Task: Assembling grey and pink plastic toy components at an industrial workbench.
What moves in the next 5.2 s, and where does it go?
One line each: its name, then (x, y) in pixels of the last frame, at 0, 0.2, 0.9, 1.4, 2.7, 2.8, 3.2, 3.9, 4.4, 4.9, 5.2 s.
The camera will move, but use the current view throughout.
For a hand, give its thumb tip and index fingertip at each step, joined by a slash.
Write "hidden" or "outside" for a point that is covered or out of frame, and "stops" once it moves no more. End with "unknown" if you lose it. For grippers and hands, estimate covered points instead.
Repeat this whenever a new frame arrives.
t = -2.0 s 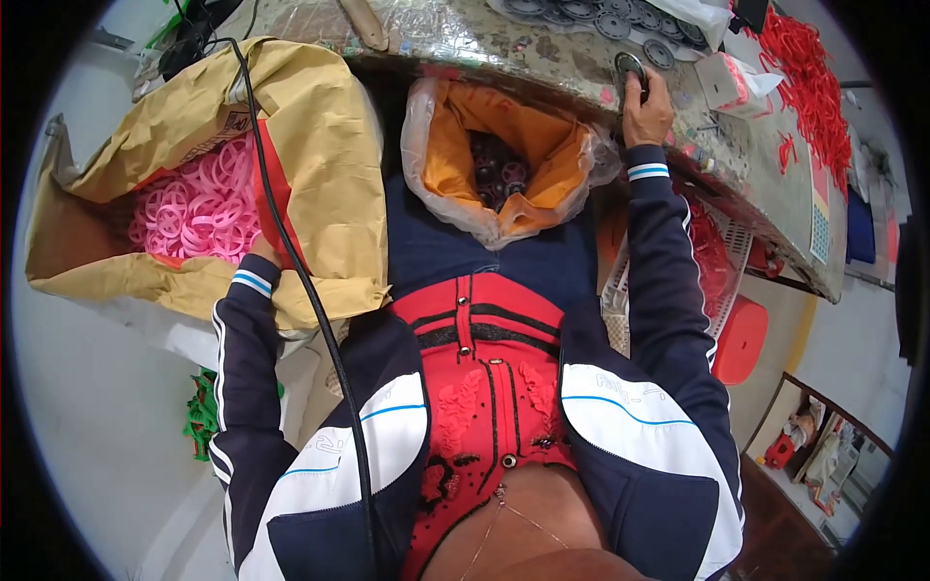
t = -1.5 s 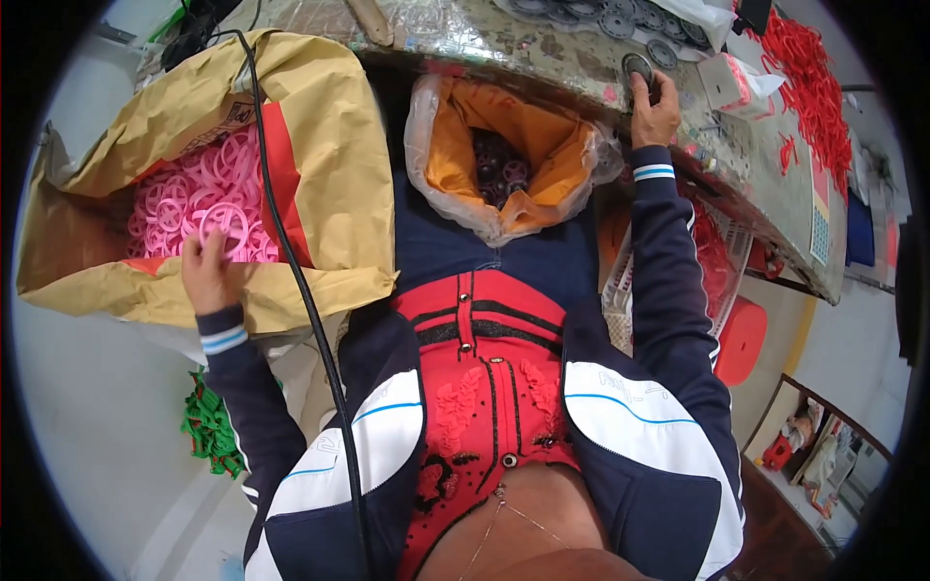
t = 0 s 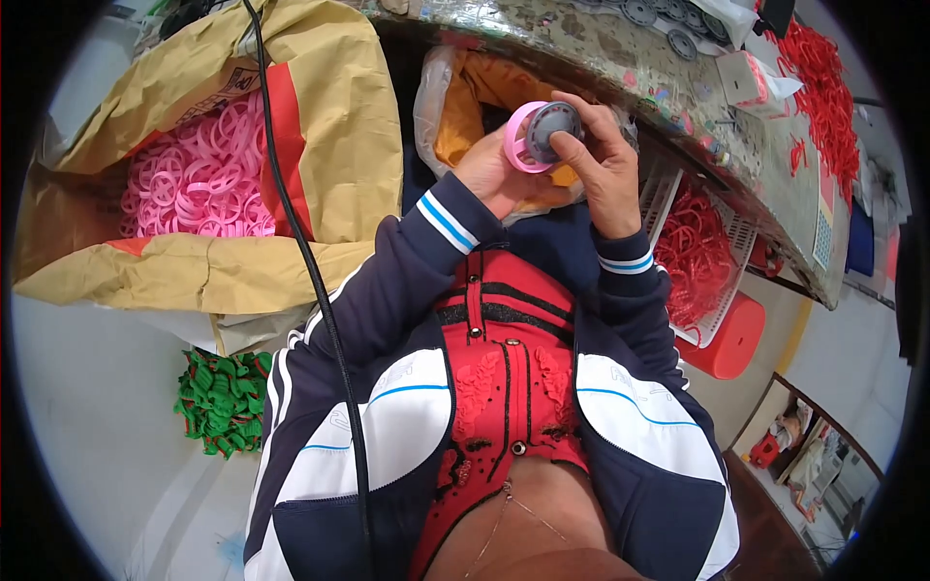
grey plastic disc: (555, 131) (551, 134) (534, 132) (545, 116) hidden hidden hidden hidden hidden hidden hidden
pink plastic wheel: (522, 138) (540, 155) (532, 129) (545, 115) hidden hidden hidden hidden hidden hidden hidden
grey plastic disc: (639, 12) (639, 12) (639, 12) (639, 12) (641, 49) (642, 47) (620, 73) (550, 134) (536, 145) (534, 117) hidden
pink plastic wheel: hidden hidden hidden hidden (234, 192) (212, 223) (477, 230) (529, 131) (534, 137) (534, 114) hidden
left hand: (529, 116)/(557, 125) (517, 107)/(541, 116) (536, 150)/(531, 118) (405, 303)/(438, 266) (224, 199)/(225, 194) (208, 231)/(211, 220) (454, 222)/(472, 211) (521, 137)/(531, 126) (526, 150)/(530, 125) (439, 252)/(466, 201) (256, 197)/(257, 177)
right hand: (557, 137)/(558, 101) (551, 138)/(550, 104) (541, 135)/(544, 125) (588, 103)/(595, 80) (651, 49)/(657, 40) (653, 50)/(659, 38) (635, 81)/(634, 60) (559, 138)/(565, 110) (548, 135)/(546, 130) (585, 116)/(593, 91) (704, 29)/(725, 34)

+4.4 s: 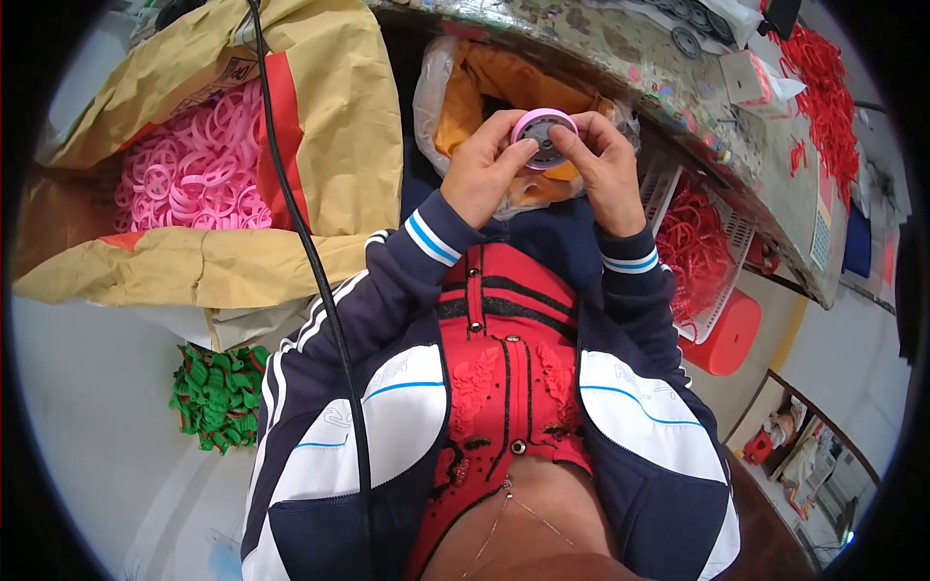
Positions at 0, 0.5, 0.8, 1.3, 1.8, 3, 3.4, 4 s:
grey plastic disc: (545, 142) (544, 114) hidden hidden hidden hidden hidden hidden
pink plastic wheel: (543, 135) (545, 111) hidden hidden hidden hidden hidden hidden
grey plastic disc: (687, 42) (687, 42) (687, 42) (683, 31) (619, 121) (554, 157) hidden hidden
pink plastic wheel: hidden hidden hidden hidden (386, 314) (561, 142) (529, 110) hidden
left hand: (536, 148)/(540, 122) (449, 257)/(477, 202) (250, 194)/(251, 173) (257, 194)/(261, 183) (379, 301)/(390, 294) (560, 168)/(563, 130) (276, 293)/(309, 255) (279, 207)/(284, 181)
right hand: (559, 133)/(556, 127) (597, 114)/(606, 89) (714, 30)/(735, 36) (691, 28)/(705, 29) (639, 122)/(646, 96) (564, 147)/(577, 151) (640, 22)/(645, 17) outside

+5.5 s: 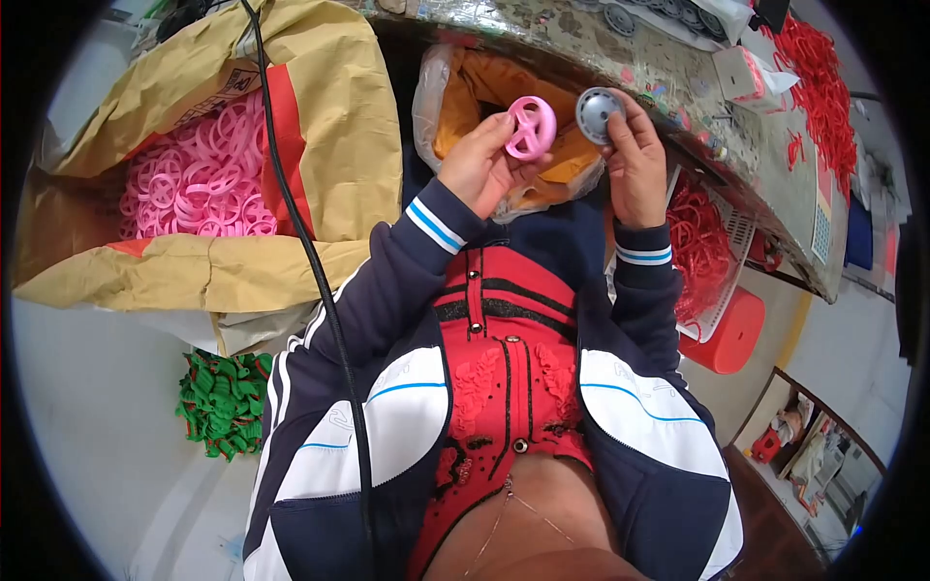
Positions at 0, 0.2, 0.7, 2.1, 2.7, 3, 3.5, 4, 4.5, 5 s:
grey plastic disc: (599, 116) (560, 129) (543, 138) hidden hidden hidden hidden hidden hidden hidden
grey plastic disc: (619, 20) (619, 20) (619, 20) outside (648, 71) (653, 77) (604, 123) (557, 173) (546, 148) hidden
pink plastic wheel: hidden hidden hidden hidden hidden (213, 184) (486, 212) (555, 158) (542, 143) hidden
left hand: (507, 117)/(528, 115) (527, 128)/(546, 123) (530, 127)/(539, 119) (275, 185)/(282, 175) (278, 169)/(285, 164) (206, 192)/(209, 181) (476, 203)/(486, 194) (550, 156)/(554, 134) (539, 171)/(530, 126) (208, 165)/(220, 154)
right hand: (612, 116)/(610, 94) (565, 129)/(563, 98) (553, 139)/(555, 107) (621, 9)/(629, 2) (650, 74)/(653, 70) (655, 83)/(661, 72) (615, 123)/(618, 99) (572, 158)/(578, 140) (556, 152)/(565, 140) outside

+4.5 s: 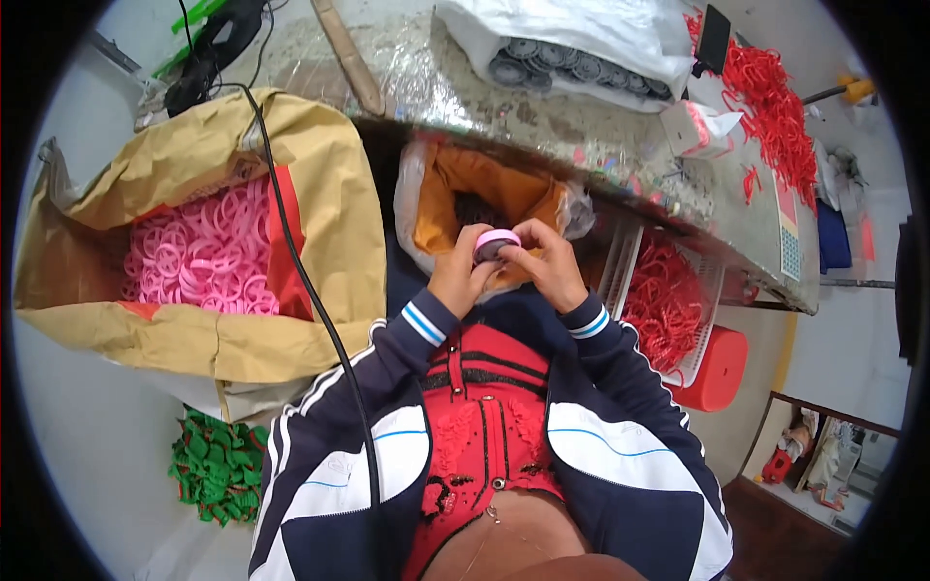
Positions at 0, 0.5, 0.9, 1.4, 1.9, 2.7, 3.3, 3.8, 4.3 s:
grey plastic disc: hidden (563, 74) (535, 83) (593, 137) (559, 212) (506, 231) hidden hidden hidden
pink plastic wheel: hidden hidden hidden (242, 267) (459, 309) (506, 230) hidden hidden hidden
grey plastic disc: hidden hidden hidden hidden hidden hidden (513, 91) (519, 99) (542, 129)
left hand: (496, 263)/(487, 229) (240, 256)/(249, 247) (285, 274)/(292, 261) (236, 277)/(230, 268) (449, 311)/(444, 300) (499, 243)/(497, 220) (261, 290)/(268, 276) (276, 285)/(276, 269) (280, 279)/(280, 262)
right hand: (507, 248)/(515, 236) (552, 75)/(560, 63) (542, 92)/(545, 79) (605, 131)/(606, 126) (569, 213)/(574, 188) (516, 235)/(515, 229) (533, 103)/(543, 85) (520, 97)/(534, 88) (557, 126)/(563, 117)

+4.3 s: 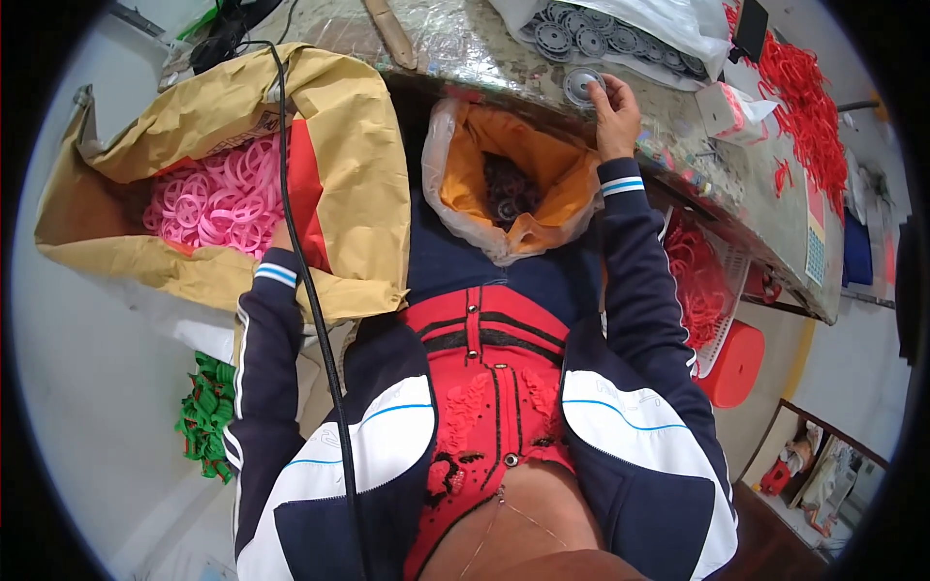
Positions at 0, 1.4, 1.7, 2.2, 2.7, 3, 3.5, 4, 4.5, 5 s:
grey plastic disc: (584, 87) (531, 188) hidden hidden hidden hidden hidden hidden hidden hidden
grey plastic disc: (552, 38) (552, 38) (552, 38) (570, 39) (631, 95) (588, 140) (536, 184) (518, 185) (520, 187) hidden
pink plastic wheel: hidden hidden hidden hidden (255, 218) (454, 281) (511, 188) (518, 178) (521, 186) hidden
left hand: (303, 213)/(305, 197) (494, 241)/(496, 179) (269, 222)/(279, 224) (312, 242)/(319, 227) (250, 210)/(252, 207) (450, 266)/(458, 265) (519, 179)/(523, 162) (508, 179)/(517, 164) (509, 235)/(506, 179) (306, 228)/(314, 215)
right hand: (599, 86)/(606, 79) (537, 191)/(537, 184) (607, 86)/(609, 77) (569, 39)/(591, 32) (642, 100)/(645, 93) (605, 142)/(604, 127) (546, 188)/(544, 164) (529, 184)/(534, 159) (531, 184)/(531, 175) (563, 55)/(578, 43)

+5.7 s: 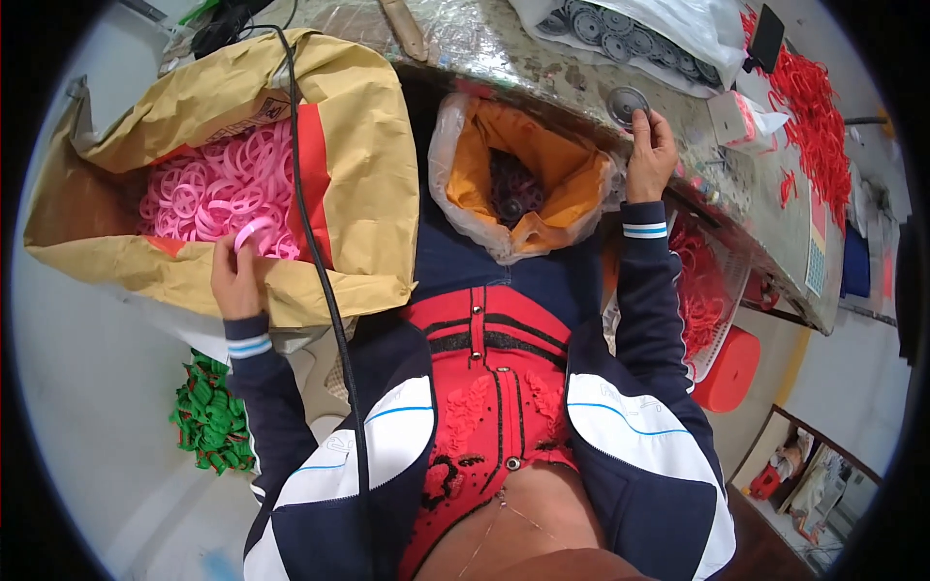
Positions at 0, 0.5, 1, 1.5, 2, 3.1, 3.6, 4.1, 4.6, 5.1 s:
grey plastic disc: (628, 106) (578, 170) (536, 190) (520, 189) (511, 211) hidden hidden hidden hidden hidden
pink plastic wheel: (256, 235) (503, 246) (501, 208) (512, 190) (509, 208) hidden hidden hidden hidden hidden
grey plastic disc: hidden hidden hidden hidden hidden (635, 82) (583, 155) (529, 196) (525, 189) (518, 181)
pink plastic wheel: hidden hidden hidden hidden hidden (270, 218) (497, 250) (522, 189) (523, 186) (518, 178)
left hand: (251, 240)/(247, 235) (486, 228)/(501, 224) (495, 183)/(504, 181) (505, 187)/(509, 174) (497, 259)/(486, 182) (265, 224)/(256, 212) (483, 243)/(492, 237) (512, 195)/(517, 183) (520, 211)/(514, 169) (307, 272)/(338, 259)
right hand: (640, 113)/(638, 108) (586, 186)/(583, 160) (539, 209)/(540, 181) (526, 195)/(524, 188) (522, 215)/(524, 195) (646, 81)/(647, 84) (593, 161)/(598, 137) (541, 198)/(548, 174) (531, 190)/(532, 183) (596, 84)/(600, 66)

